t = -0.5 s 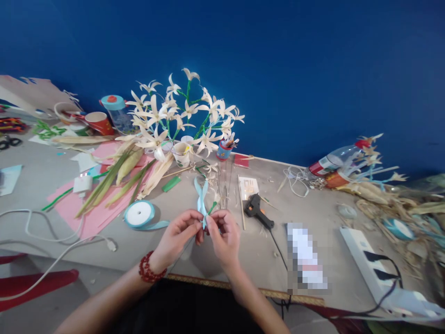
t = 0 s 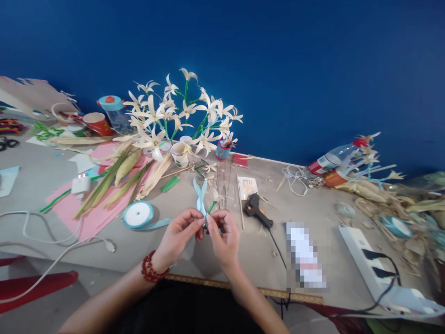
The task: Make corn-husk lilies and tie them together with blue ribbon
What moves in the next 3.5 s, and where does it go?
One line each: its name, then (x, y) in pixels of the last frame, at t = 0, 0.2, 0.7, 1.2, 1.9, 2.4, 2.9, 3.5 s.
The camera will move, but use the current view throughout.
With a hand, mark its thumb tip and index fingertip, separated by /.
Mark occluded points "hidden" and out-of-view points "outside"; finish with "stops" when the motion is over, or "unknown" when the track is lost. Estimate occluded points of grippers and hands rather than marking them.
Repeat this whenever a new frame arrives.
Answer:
right hand: (209, 218)/(210, 221) (210, 219)/(210, 222) (209, 234)/(203, 229) (212, 234)/(205, 228) (247, 219)/(245, 208) (259, 218)/(259, 208) (256, 218)/(257, 210) (264, 216)/(264, 208)

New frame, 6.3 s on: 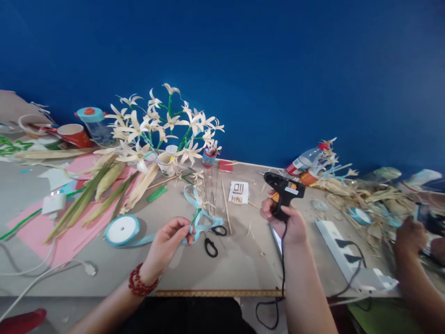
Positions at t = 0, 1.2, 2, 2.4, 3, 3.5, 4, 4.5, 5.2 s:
black hot glue gun: (284, 190) (215, 246) (214, 246) (215, 244) (213, 245) (242, 210) stops
right hand: (280, 204)/(268, 194) (218, 254)/(215, 249) (218, 253)/(217, 251) (219, 251)/(218, 251) (218, 253)/(217, 251) (242, 219)/(244, 212) (240, 220)/(241, 210) (198, 231)/(197, 231) (198, 226)/(199, 231)

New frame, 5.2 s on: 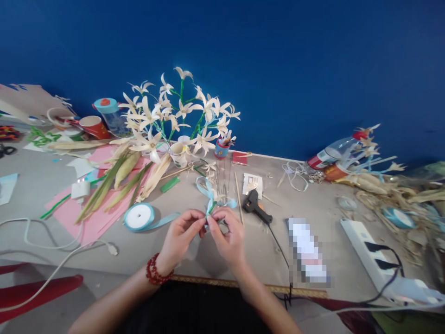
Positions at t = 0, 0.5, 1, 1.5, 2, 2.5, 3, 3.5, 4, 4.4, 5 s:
corn-husk lily with green stem and blue ribbon: (212, 207) (213, 208) (215, 209) (217, 209) (218, 210) stops
left hand: (204, 220)/(204, 221) (205, 221)/(205, 224) (207, 222)/(206, 225) (208, 224)/(206, 228) (209, 224)/(207, 228) (207, 224)/(207, 225) (204, 229)/(210, 224) (202, 227)/(209, 221) (206, 231)/(214, 217) stops

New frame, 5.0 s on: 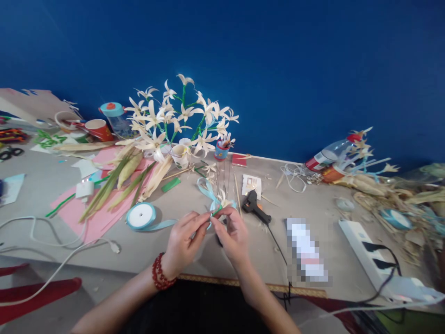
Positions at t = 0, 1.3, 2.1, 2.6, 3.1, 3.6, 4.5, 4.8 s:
left hand: (205, 225)/(214, 215) (207, 227)/(214, 226) (205, 225)/(211, 224) (204, 225)/(210, 222) (205, 223)/(208, 223) stops

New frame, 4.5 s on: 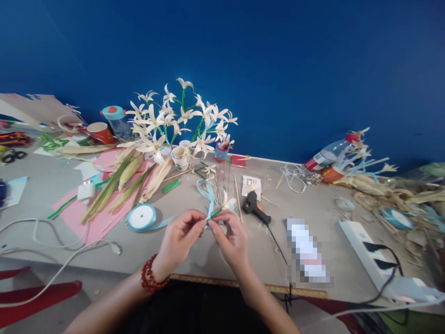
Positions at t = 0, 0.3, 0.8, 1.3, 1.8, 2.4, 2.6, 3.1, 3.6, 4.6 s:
left hand: (205, 220)/(206, 221) (206, 221)/(207, 224) (205, 223)/(207, 226) (206, 222)/(207, 226) (205, 222)/(208, 227) (207, 226)/(209, 230) (205, 225)/(208, 228) (203, 225)/(206, 228) (204, 225)/(207, 227) (202, 222)/(205, 218)

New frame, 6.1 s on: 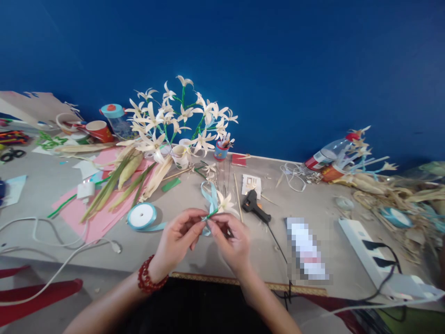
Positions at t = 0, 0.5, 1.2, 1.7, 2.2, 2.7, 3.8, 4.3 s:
left hand: (204, 221)/(206, 215) (203, 221)/(206, 218) (204, 222)/(206, 222) (203, 221)/(207, 221) (204, 219)/(211, 223) (208, 219)/(210, 217) (208, 223)/(211, 223) (208, 220)/(209, 227)

